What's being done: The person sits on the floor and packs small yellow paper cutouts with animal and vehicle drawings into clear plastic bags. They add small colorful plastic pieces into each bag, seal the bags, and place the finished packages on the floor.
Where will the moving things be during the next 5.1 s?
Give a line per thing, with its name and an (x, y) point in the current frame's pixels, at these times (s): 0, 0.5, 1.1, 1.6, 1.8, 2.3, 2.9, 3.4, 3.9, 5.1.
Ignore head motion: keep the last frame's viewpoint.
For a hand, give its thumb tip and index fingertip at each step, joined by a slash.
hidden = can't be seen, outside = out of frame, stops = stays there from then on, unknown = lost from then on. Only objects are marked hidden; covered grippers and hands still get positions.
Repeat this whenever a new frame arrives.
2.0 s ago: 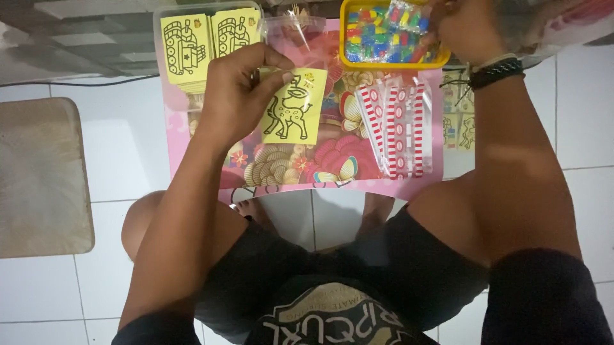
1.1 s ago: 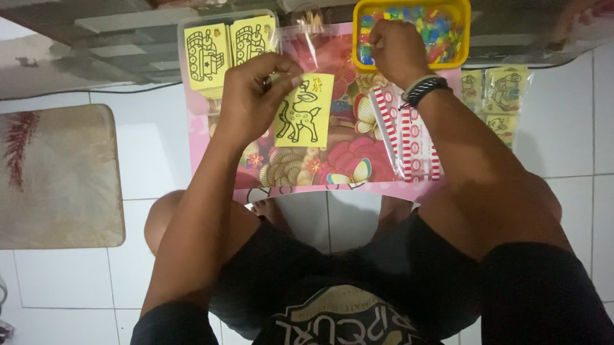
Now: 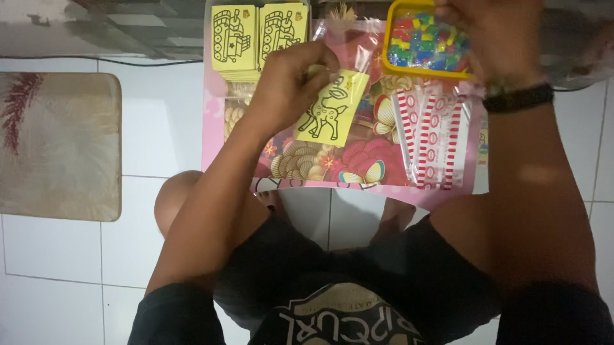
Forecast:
clear bag with yellow deer card: (332, 105) (355, 125) (349, 130) (347, 132) (347, 130) (349, 128) (366, 69) (358, 41) (344, 46) (329, 78)
small packet of colorful pieces: (393, 64) (382, 96) (377, 105) (368, 116) (367, 115) (363, 122) (351, 105) (334, 64) (324, 53) (313, 89)
left hand: (334, 74)/(336, 73) (365, 102)/(366, 103) (364, 108)/(359, 101) (364, 111)/(360, 106) (367, 109)/(360, 103) (365, 98)/(360, 93) (348, 79)/(348, 66) (316, 27)/(321, 35) (283, 44)/outside (259, 36)/(316, 7)
right hand: outside/(444, 6) (390, 89)/(395, 90) (385, 100)/(391, 97) (375, 109)/(372, 111) (374, 104)/(372, 107) (375, 95)/(374, 105) (409, 51)/(409, 63) (416, 48)/(414, 52) (396, 72)/(389, 91) (330, 156)/(317, 92)

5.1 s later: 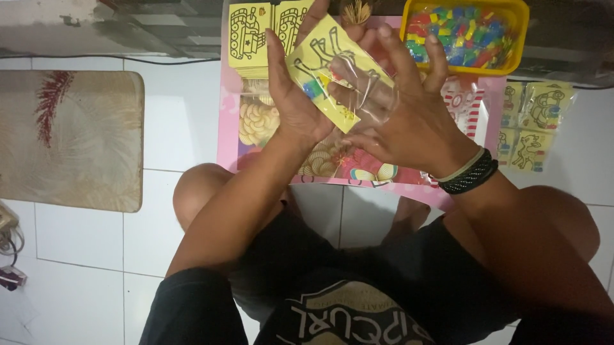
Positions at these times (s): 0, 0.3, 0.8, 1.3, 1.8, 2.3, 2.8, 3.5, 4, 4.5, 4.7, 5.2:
clear bag with yellow deer card: (338, 73) (324, 63) (345, 57) (352, 41) (340, 27) (389, 41) (388, 39) (384, 90) (363, 134) (309, 99) (299, 93) (285, 85)
small packet of colorful pieces: (321, 84) (316, 83) (311, 64) (306, 49) (301, 45) (373, 76) (372, 78) (387, 117) (378, 150) (321, 115) (312, 107) (298, 99)
left hand: (269, 32)/(326, 3) (251, 27)/(322, 21) (281, 28)/outside (333, 29)/(328, 29) (315, 23)/(319, 21) (363, 59)/(315, 67) (362, 59)/(314, 67) (373, 91)/(360, 33) (352, 117)/(361, 103) (289, 80)/(305, 69) (277, 74)/(291, 59) (257, 67)/(275, 52)
right hand: (338, 152)/(325, 86) (327, 156)/(327, 98) (366, 131)/(374, 46) (361, 103)/(332, 82) (386, 65)/(396, 46) (465, 19)/(464, 13) (449, 27)/(450, 20) (412, 54)/(416, 55) (369, 109)/(362, 104) (363, 16)/(356, 16) (359, 18)/(359, 25) (344, 38)/(361, 29)

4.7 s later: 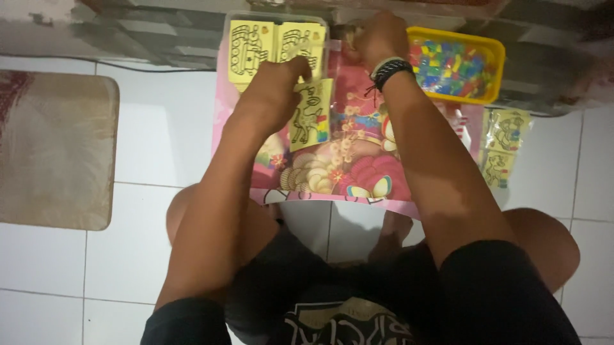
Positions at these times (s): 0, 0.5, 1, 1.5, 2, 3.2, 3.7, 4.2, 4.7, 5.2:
clear bag with yellow deer card: (311, 113) (300, 105) (306, 101) (305, 99) (345, 127) (374, 137) (368, 137) (380, 121) (407, 77) (399, 77)
small packet of colorful pieces: (322, 127) (312, 120) (320, 116) (320, 113) (352, 144) (381, 148) (377, 146) (383, 139) (392, 109) (387, 106)
thin wooden stick: hidden hidden hidden (363, 26) (417, 63) (394, 103) (384, 109) hidden hidden hidden
left hand: (290, 93)/(304, 80) (272, 87)/(291, 72) (279, 83)/(295, 71) (281, 80)/(295, 65) (333, 108)/(347, 100) (360, 121)/(370, 116) (359, 119)/(368, 117) (373, 109)/(387, 74) (387, 99)/(367, 113) (382, 99)/(364, 106)
right hand: (361, 44)/(362, 51) (343, 60)/(359, 53) (373, 32)/(368, 29) (381, 8)/(388, 21) (431, 56)/(443, 58) (391, 110)/(398, 104) (389, 116)/(387, 111) (397, 109)/(398, 110) (440, 77)/(438, 72) (420, 89)/(417, 81)

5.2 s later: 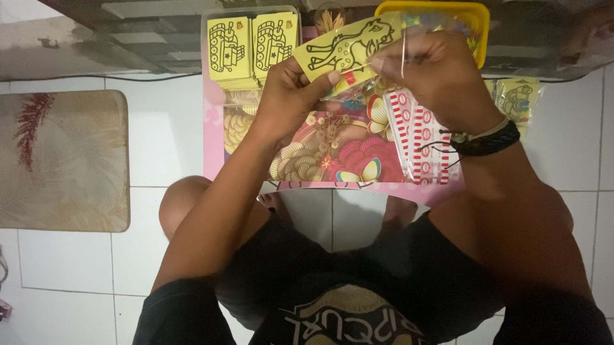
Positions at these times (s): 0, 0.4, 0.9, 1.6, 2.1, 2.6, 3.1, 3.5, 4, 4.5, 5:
clear bag with yellow deer card: (350, 53) (343, 37) (342, 41) (343, 37) (341, 28) (344, 90) (339, 95) (338, 91) (343, 91) (337, 81) (337, 85)
small packet of colorful pieces: (342, 84) (335, 75) (337, 78) (333, 77) (340, 71) (366, 107) (355, 116) (356, 109) (358, 113) (351, 101) (351, 102)
left hand: (338, 77)/(320, 87) (330, 67)/(317, 75) (330, 67)/(291, 82) (331, 67)/(332, 57) (332, 63)/(330, 51) (340, 73)/(338, 51) (334, 70)/(333, 57) (331, 63)/(331, 59) (325, 60)/(312, 23) (323, 63)/(327, 39) (328, 70)/(330, 46)
right hand: (372, 62)/(369, 55) (424, 19)/(371, 44) (368, 65)/(359, 54) (406, 38)/(413, 47) (395, 34)/(415, 20) (373, 59)/(372, 61) (376, 53)/(379, 47) (366, 58)/(369, 59) (373, 53)/(375, 57) (374, 56)/outside (366, 64)/(367, 43)

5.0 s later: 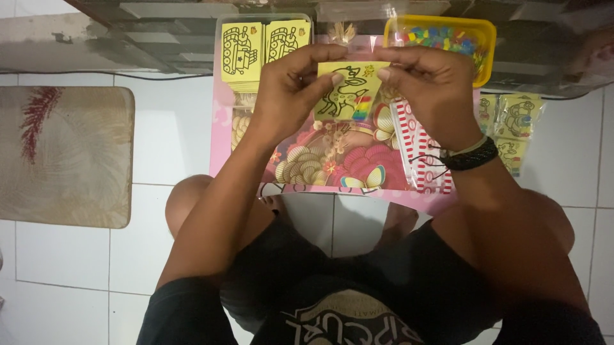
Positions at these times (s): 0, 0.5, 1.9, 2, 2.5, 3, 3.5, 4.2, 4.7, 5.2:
clear bag with yellow deer card: (348, 90) (347, 93) (343, 64) (343, 64) (369, 76) (513, 88) (569, 142) (495, 128) (480, 119) (482, 106)
small packet of colorful pieces: (362, 107) (361, 105) (369, 78) (369, 78) (395, 99) (541, 101) (574, 160) hidden hidden hidden
left hand: (341, 76)/(344, 52) (340, 77)/(338, 75) (327, 55)/(304, 77) (327, 57)/(299, 78) (353, 69)/(343, 78) (516, 57)/(496, 70) (478, 137)/(488, 127) (468, 141)/(479, 129) (494, 115)/(499, 117) (491, 115)/(491, 117)
right hand: (378, 71)/(380, 52) (377, 72)/(379, 71) (354, 90)/(362, 81) (354, 89)/(363, 82) (392, 54)/(404, 69) (545, 76)/(555, 106) (591, 155)/(583, 151) (484, 112)/(484, 122) (482, 115)/(481, 120) (450, 120)/(472, 114)

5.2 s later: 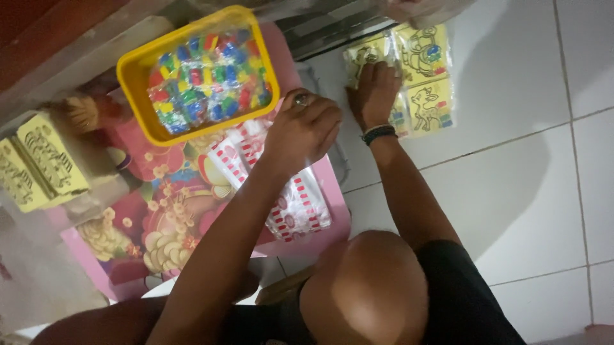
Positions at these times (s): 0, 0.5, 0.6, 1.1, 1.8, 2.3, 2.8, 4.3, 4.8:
red-and-white striped pack of plastic bags: (272, 187) (272, 187) (272, 187) (272, 187) (215, 197) (188, 217) (195, 229) (229, 224) outside
empty clear plastic bag: hidden hidden hidden hidden hidden (137, 219) (157, 199) (202, 124) outside
left hand: (335, 119)/(335, 122) (345, 137)/(349, 134) (317, 151)/(325, 146) (64, 244)/(56, 212) (195, 251)/(156, 191) (172, 222)/(169, 218) (186, 229)/(181, 232) (239, 226)/(222, 183) outside
right hand: (346, 89)/(365, 74) (366, 99)/(368, 98) (366, 90)/(363, 85) (233, 181)/(243, 169) (184, 213)/(181, 212) (144, 224)/(121, 195) (152, 183)/(147, 181) (194, 64)/(222, 122) (43, 289)/(53, 289)

